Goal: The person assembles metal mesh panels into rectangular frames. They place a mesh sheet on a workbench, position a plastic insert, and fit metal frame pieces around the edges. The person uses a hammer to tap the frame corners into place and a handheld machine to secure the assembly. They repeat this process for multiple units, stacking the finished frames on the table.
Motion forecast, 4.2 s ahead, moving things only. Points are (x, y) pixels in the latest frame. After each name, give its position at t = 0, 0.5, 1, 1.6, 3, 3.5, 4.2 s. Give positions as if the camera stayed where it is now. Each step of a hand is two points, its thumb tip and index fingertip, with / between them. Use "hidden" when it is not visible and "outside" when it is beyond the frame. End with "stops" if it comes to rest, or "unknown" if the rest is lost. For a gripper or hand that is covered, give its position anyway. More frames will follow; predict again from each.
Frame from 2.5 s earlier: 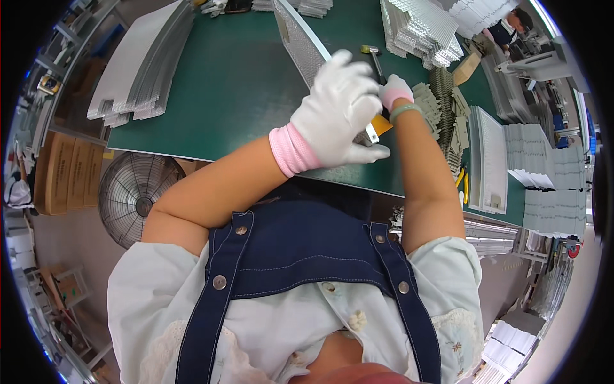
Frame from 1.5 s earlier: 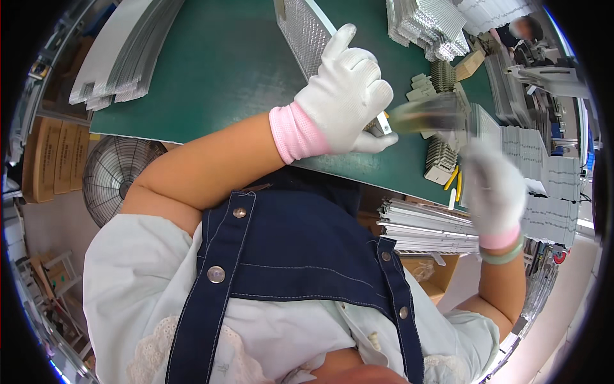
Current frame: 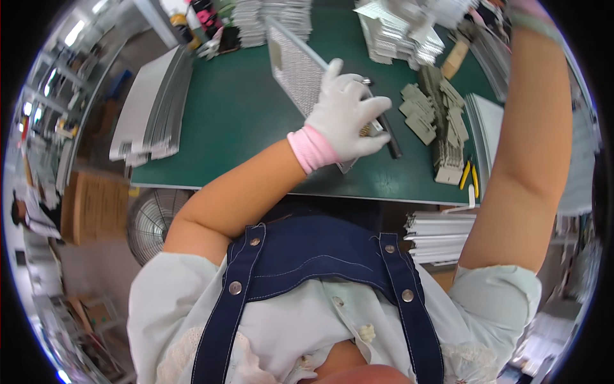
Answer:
framed metal mesh panel: (307, 82) (312, 88) (309, 87) (311, 90) (311, 84) (311, 85) (281, 162)
handheld power screwdriver with grey feeder: hidden hidden (425, 56) (402, 58) (390, 58) (404, 62) (418, 45)
left hand: (381, 136)/(385, 107) (393, 137)/(394, 110) (392, 136)/(394, 110) (395, 130)/(393, 103) (391, 130)/(391, 103) (391, 134)/(387, 106) (316, 137)/(308, 123)

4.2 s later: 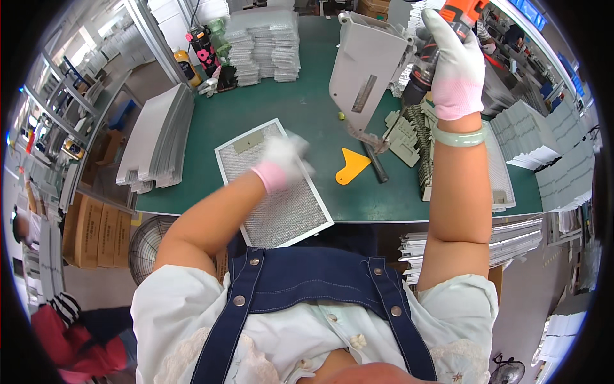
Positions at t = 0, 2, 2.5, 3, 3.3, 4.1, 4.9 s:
framed metal mesh panel: (274, 192) (378, 213) (377, 212) (377, 214) (378, 213) (350, 212) (233, 148)
black-handled hammer: (366, 149) (366, 149) (366, 149) (366, 149) (366, 149) (366, 149) (355, 127)
handheld power screwdriver with grey feeder: (389, 72) (414, 102) (419, 107) (382, 114) (385, 118) (398, 45) (471, 9)
left hand: (306, 167)/(298, 155) (357, 188)/(348, 180) (355, 191)/(348, 181) (365, 191)/(370, 175) (363, 189)/(361, 177) (334, 206)/(328, 192) (200, 179)/(200, 173)
right hand: (430, 17)/(435, 16) (507, 21)/(495, 8) (503, 32)/(488, 14) (435, 34)/(415, 7) (444, 41)/(420, 12) outside (365, 145)/(372, 143)

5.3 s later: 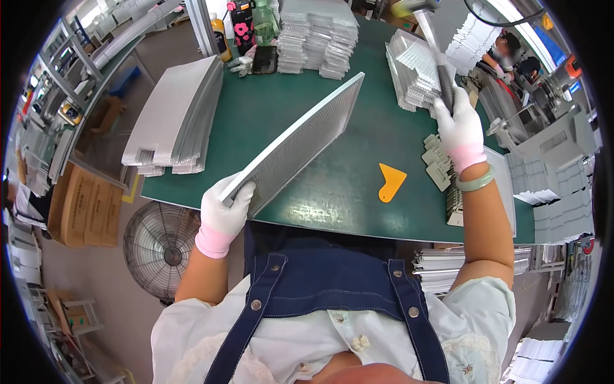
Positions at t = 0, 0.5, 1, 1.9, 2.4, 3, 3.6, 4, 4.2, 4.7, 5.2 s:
framed metal mesh panel: (299, 149) (313, 166) (314, 168) (496, 180) (502, 195) (496, 193) stops
black-handled hammer: (438, 58) (394, 134) (393, 140) (400, 151) stops
notched metal mesh sheet: (168, 108) (168, 108) (168, 108) (168, 108) (168, 108) (168, 108) (168, 108) (168, 108) (168, 108) (171, 110) (150, 90)
left hand: (253, 186)/(248, 175) (326, 238)/(338, 209) (326, 240)/(335, 208) (386, 240)/(399, 217) (359, 229)/(363, 211) (332, 218)/(337, 197) (328, 217)/(335, 198) (327, 211)/(335, 189) (250, 152)/(244, 128) (143, 153)/(129, 143) (118, 123)/(108, 124)
right hand: (434, 106)/(440, 100) (406, 157)/(413, 154) (401, 161)/(412, 151) (501, 231)/(499, 225) (507, 232)/(503, 230) (512, 224)/(515, 238) (512, 229)/(514, 234) (518, 235)/(520, 240) (506, 230)/(516, 230) (374, 226)/(374, 211) (369, 211)/(370, 194)

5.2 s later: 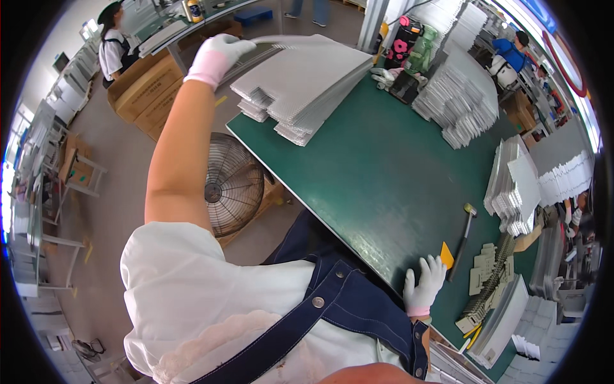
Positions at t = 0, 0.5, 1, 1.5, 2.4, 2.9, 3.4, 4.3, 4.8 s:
notched metal mesh sheet: (293, 41) (410, 206) (402, 205) (398, 206) (399, 212) (399, 212) (399, 212) (399, 212) hidden
notched metal mesh sheet: hidden hidden (478, 73) (488, 60) (472, 69) (485, 61) (490, 66) (484, 169) (417, 215)
left hand: (253, 49)/(239, 43) (376, 241)/(362, 215) (463, 61)/(441, 52) (474, 54)/(464, 34) (450, 56)/(443, 52) (464, 44)/(457, 29) (466, 46)/(462, 23) (459, 145)/(443, 123) (397, 201)/(383, 183)
right hand: (411, 273)/(423, 260) (406, 263)/(422, 248) (393, 268)/(408, 250) (390, 267)/(407, 249) (503, 111)/(506, 110) (508, 87)/(519, 87) (507, 93)/(514, 93) (488, 217)/(491, 221) (423, 247)/(433, 254)

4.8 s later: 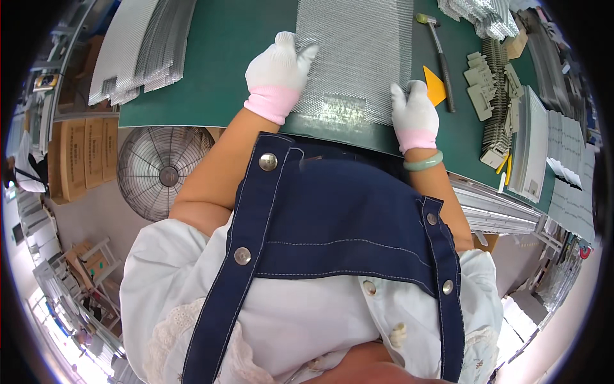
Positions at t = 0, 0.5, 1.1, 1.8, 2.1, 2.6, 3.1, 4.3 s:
notched metal mesh sheet: hidden hidden hidden hidden outside outside hidden (349, 48)
left hand: (318, 52)/(289, 44) (314, 57)/(287, 50) (317, 59)/(291, 50) (312, 56)/(311, 31) (313, 57)/(303, 36) (318, 79)/(297, 50) (330, 38)/(305, 21) (322, 71)/(291, 63)
right hand: (391, 86)/(409, 89) (384, 87)/(403, 92) (384, 89)/(402, 94) (377, 95)/(386, 65) (375, 93)/(380, 65) (500, 14)/(496, 18) (527, 29)/(531, 23) (381, 94)/(404, 98)

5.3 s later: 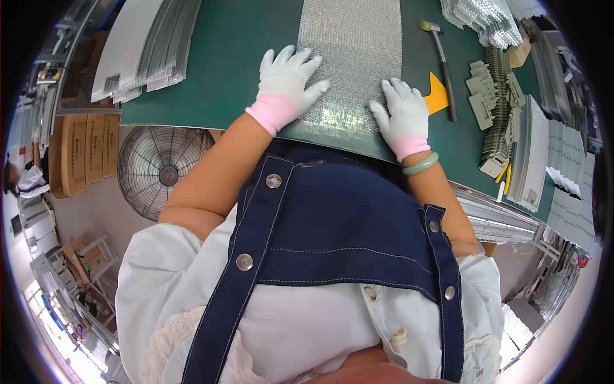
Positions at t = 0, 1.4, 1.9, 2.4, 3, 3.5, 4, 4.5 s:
notched metal mesh sheet: (349, 56) (348, 78) (346, 84) (343, 88) (341, 84) (348, 83) (358, 78) (358, 79)
grey-green plastic insert: hidden (456, 124) (342, 190) (343, 158) (337, 154) (338, 146) (347, 145) (350, 142)
left hand: (324, 89)/(317, 56) (309, 154)/(307, 163) (315, 136)/(325, 138) (311, 138)/(318, 136) (323, 153)/(323, 152) (319, 145)/(322, 146) (350, 122)/(368, 88) (348, 111)/(367, 93)
right hand: (369, 104)/(386, 80) (460, 136)/(459, 123) (343, 192)/(343, 176) (347, 155)/(343, 147) (356, 148)/(349, 145) (368, 147)/(364, 144) (343, 151)/(331, 158) (352, 137)/(336, 148)

